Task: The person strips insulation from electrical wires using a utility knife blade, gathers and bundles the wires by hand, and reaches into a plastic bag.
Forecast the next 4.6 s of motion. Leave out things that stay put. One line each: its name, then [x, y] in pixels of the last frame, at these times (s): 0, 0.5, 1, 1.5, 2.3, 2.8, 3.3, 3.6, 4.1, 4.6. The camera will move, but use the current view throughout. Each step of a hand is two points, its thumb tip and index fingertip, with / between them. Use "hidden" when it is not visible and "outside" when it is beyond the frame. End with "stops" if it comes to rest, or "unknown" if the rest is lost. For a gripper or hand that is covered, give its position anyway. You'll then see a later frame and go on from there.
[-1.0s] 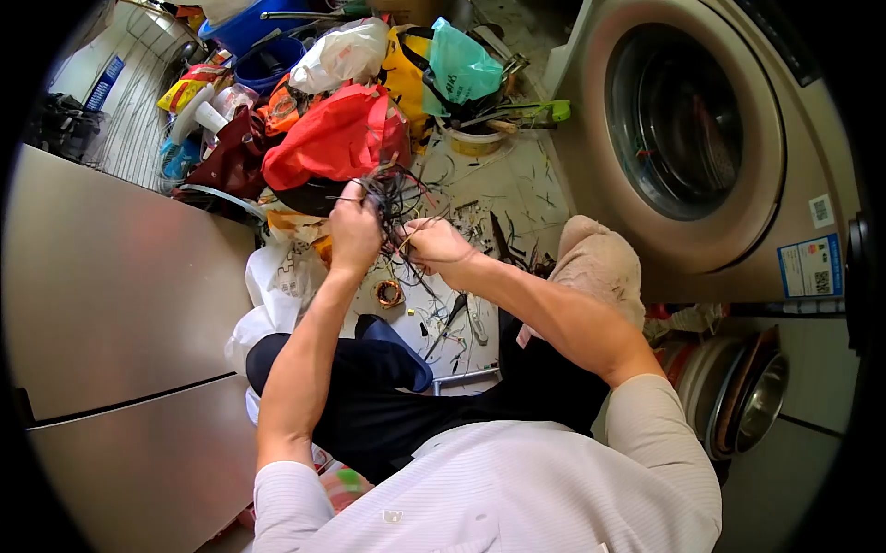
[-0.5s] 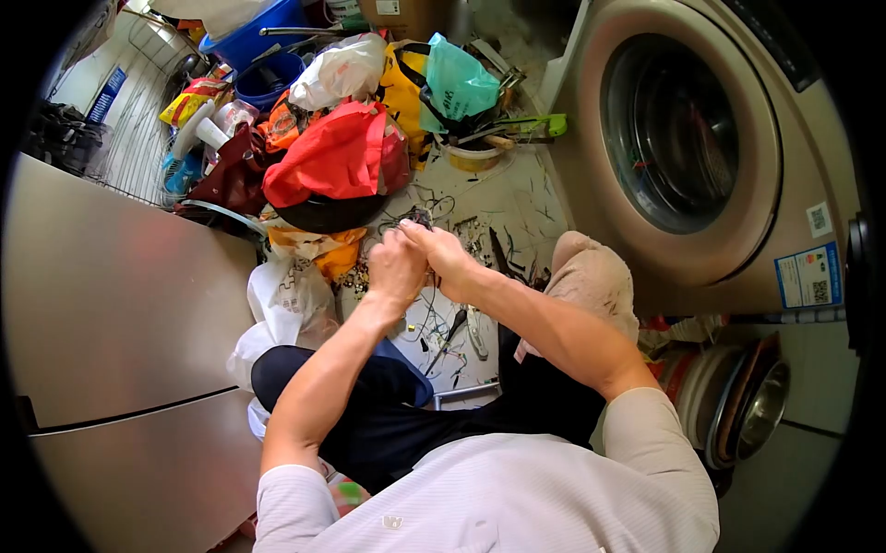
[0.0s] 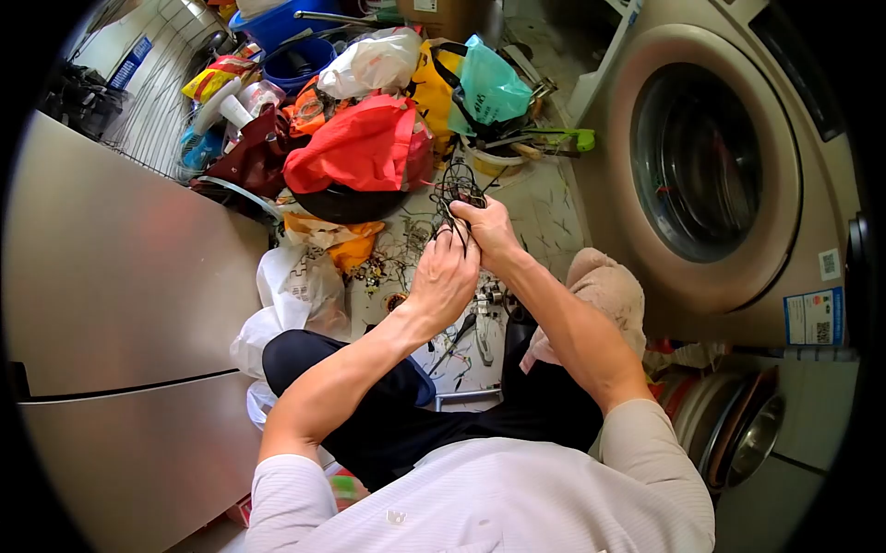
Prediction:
tangled bundle of black wires: [458, 205] [455, 203] [442, 242] [446, 255] [438, 227] [442, 220] [447, 212] [428, 230] [352, 243] [340, 242]
large white plastic bag: [293, 300] [293, 300] [293, 300] [293, 300] [274, 323] [272, 313] [246, 286] [278, 303] [274, 313] [280, 316]
left hand: [465, 264]/[467, 244] [451, 266]/[466, 248] [441, 230]/[444, 202] [425, 214]/[428, 208] [279, 344]/[273, 353] [263, 338]/[268, 342] [227, 279]/[227, 271] [236, 302]/[228, 307] [314, 356]/[284, 336] [232, 300]/[237, 304]
right hand: [453, 204]/[457, 203] [450, 197]/[450, 197] [439, 231]/[428, 227] [430, 229]/[417, 224] [427, 216]/[427, 211] [432, 208]/[432, 201] [439, 204]/[436, 195] [416, 216]/[416, 209] [340, 235]/[339, 226] [333, 234]/[334, 225]

